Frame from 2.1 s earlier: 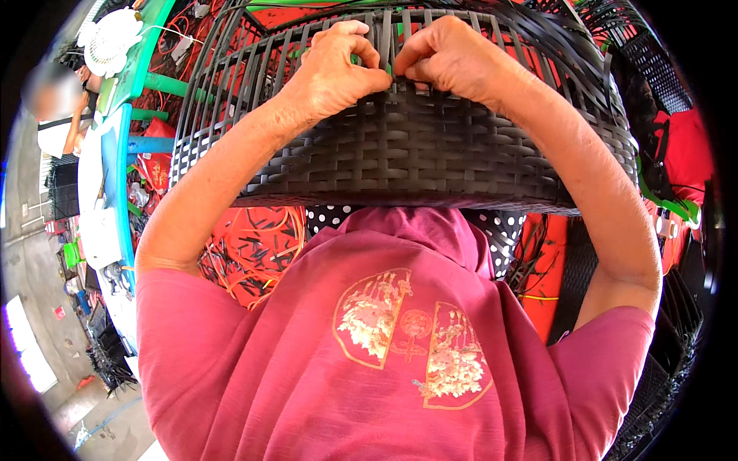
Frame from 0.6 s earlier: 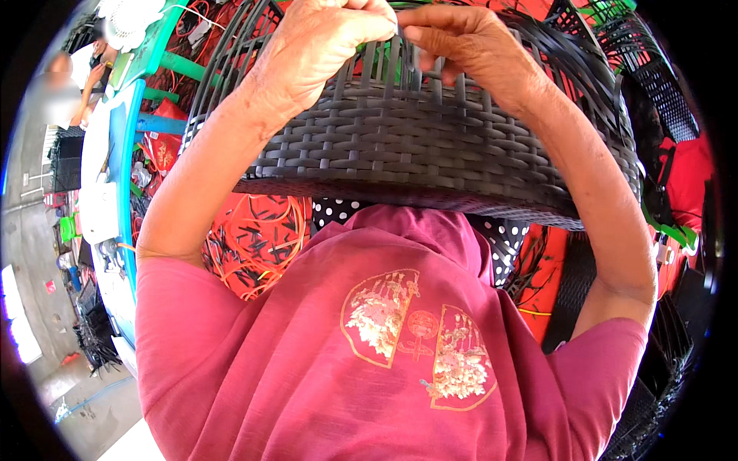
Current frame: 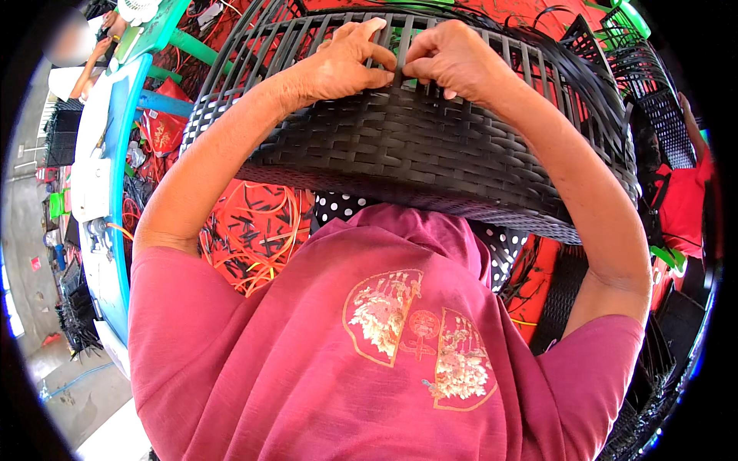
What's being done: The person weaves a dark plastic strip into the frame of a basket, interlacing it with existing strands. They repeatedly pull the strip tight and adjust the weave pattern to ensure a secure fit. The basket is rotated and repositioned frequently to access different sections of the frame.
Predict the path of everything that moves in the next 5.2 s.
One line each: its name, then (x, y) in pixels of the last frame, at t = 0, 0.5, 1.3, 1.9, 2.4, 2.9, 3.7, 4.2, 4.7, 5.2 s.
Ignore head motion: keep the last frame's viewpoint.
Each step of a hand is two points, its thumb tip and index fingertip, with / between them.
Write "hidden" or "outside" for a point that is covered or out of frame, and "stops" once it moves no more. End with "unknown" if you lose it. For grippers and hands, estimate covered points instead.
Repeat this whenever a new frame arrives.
dark woven plastic basket: (415, 124) (390, 121) (369, 120) (332, 114) (332, 114) (344, 116) (331, 116) (307, 114) (319, 115) (327, 119)
dark plastic weaving strip: (399, 76) (367, 64) (325, 70) (287, 43) (280, 65) (293, 65) (262, 75) (257, 69) (260, 70) (259, 75)
left hand: (385, 77)/(391, 65) (337, 61)/(344, 52) (295, 65)/(299, 60) (274, 43)/(271, 42) (259, 58)/(263, 56) (274, 73)/(282, 66) (251, 83)/(259, 72) (229, 72)/(233, 68) (248, 81)/(261, 71) (248, 83)/(257, 75)
right hand: (408, 69)/(410, 70) (382, 63)/(386, 63) (336, 63)/(337, 64) (294, 48)/(298, 49) (287, 61)/(290, 61) (297, 50)/(295, 51) (269, 64)/(265, 71) (262, 59)/(264, 57) (264, 64)/(260, 69) (273, 70)/(266, 71)

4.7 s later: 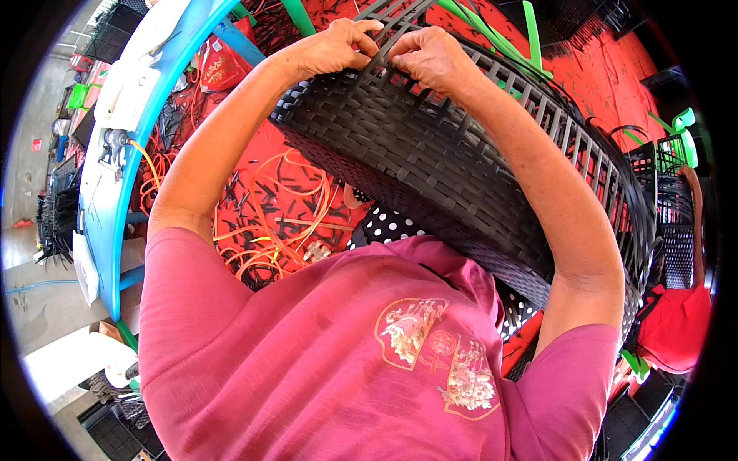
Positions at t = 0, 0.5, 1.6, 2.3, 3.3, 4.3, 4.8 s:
dark woven plastic basket: (461, 156) (460, 160) (434, 136) (428, 130) (358, 116) (301, 104) (301, 104)
dark plastic weaving strip: (383, 62) (377, 66) (350, 57) (355, 41) (312, 51) outside (316, 19)
left hand: (364, 66)/(379, 62) (361, 68)/(372, 63) (341, 57)/(354, 57) (312, 29)/(316, 30) (299, 53)/(298, 57) outside (311, 26)/(315, 40)
right hand: (395, 61)/(386, 61) (397, 69)/(386, 66) (362, 60)/(379, 61) (359, 44)/(372, 37) (368, 31)/(364, 19) (222, 1)/outside outside

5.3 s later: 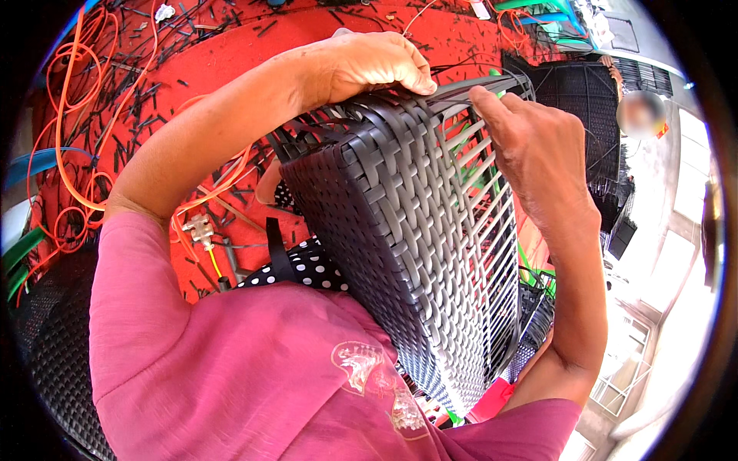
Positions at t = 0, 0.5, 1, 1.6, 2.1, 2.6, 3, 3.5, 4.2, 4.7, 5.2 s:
dark woven plastic basket: (424, 230) (422, 231) (423, 236) (436, 225) (456, 258) (447, 270) (459, 314) (471, 340) (469, 349) (464, 335) (472, 350)
dark plastic weaving strip: (452, 90) (442, 96) (419, 81) (393, 78) hidden hidden hidden hidden hidden hidden hidden
dark plastic weaving strip: hidden hidden hidden hidden hidden hidden hidden hidden (497, 376) (489, 355) (504, 375)
left hand: (434, 86)/(419, 96) (424, 102)/(421, 107) (410, 71)/(405, 72) (406, 54)/(402, 61) (395, 227)/(485, 123) (355, 279)/(453, 212) (353, 291)/(447, 202) (463, 357)/(498, 340) (488, 355)/(492, 353) (485, 350)/(485, 345) (491, 361)/(495, 355)
right hand: (494, 125)/(489, 106) (476, 129)/(482, 130) (450, 133)/(441, 107) (455, 303)/(488, 261) (431, 312)/(483, 260) (395, 323)/(464, 270) (398, 347)/(460, 306) (471, 384)/(497, 375) (504, 389)/(509, 385) (483, 368)/(486, 364) (522, 390)/(527, 382)

